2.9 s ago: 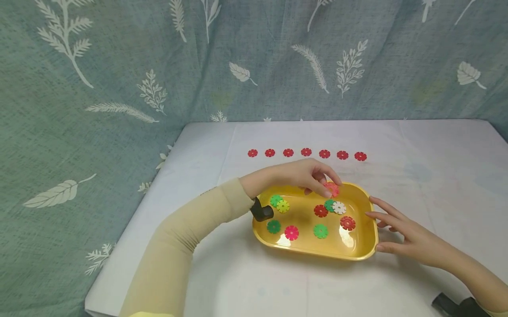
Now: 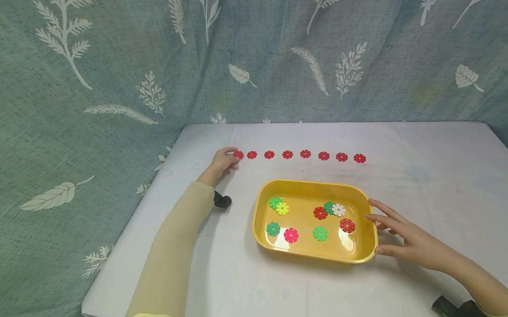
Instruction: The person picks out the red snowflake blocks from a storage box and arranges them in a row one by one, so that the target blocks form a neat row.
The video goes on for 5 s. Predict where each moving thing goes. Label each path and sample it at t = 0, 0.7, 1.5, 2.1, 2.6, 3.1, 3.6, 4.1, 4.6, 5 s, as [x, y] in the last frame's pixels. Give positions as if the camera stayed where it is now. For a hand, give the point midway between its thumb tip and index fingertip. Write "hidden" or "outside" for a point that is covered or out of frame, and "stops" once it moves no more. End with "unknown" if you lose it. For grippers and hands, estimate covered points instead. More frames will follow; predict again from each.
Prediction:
left hand: [228, 154] [225, 154] [224, 153] [235, 132] [269, 137] [304, 161] [333, 198] [339, 219] [338, 226] [338, 227]

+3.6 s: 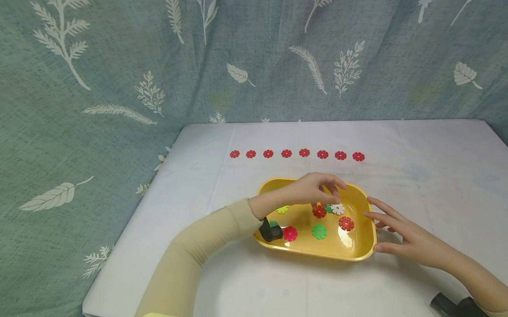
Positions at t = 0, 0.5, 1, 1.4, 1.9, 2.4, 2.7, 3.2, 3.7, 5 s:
red snowflake block: [346, 224] [346, 224] [347, 225] [347, 225] [347, 229] [349, 220] [345, 218] [329, 202] [301, 173] [228, 139]
left hand: [331, 196] [337, 218] [337, 224] [337, 225] [334, 225] [335, 219] [332, 215] [319, 200] [292, 171] [218, 138]

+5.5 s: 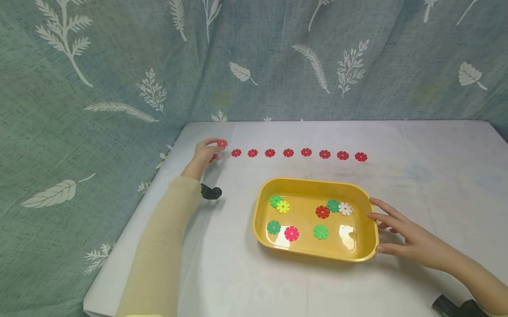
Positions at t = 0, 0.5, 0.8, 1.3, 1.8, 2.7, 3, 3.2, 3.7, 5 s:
left hand: [211, 144] [214, 152] [214, 152] [213, 154] [211, 152] [272, 148] [295, 160] [309, 175] [319, 206] [314, 218]

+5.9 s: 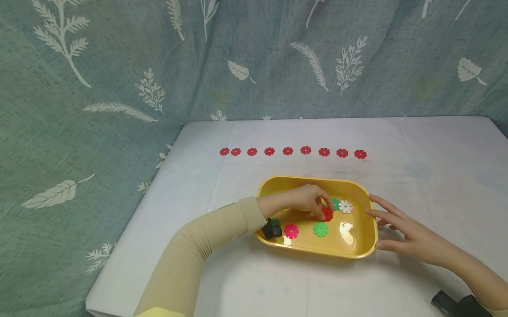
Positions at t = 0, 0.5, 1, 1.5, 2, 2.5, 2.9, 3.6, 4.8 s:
red snowflake block: [326, 214] [334, 200] [322, 179] [284, 148] [240, 128] [216, 127] [209, 134] [208, 152] [212, 152]
left hand: [318, 215] [325, 201] [314, 178] [276, 147] [232, 128] [207, 127] [197, 134] [198, 151] [200, 153]

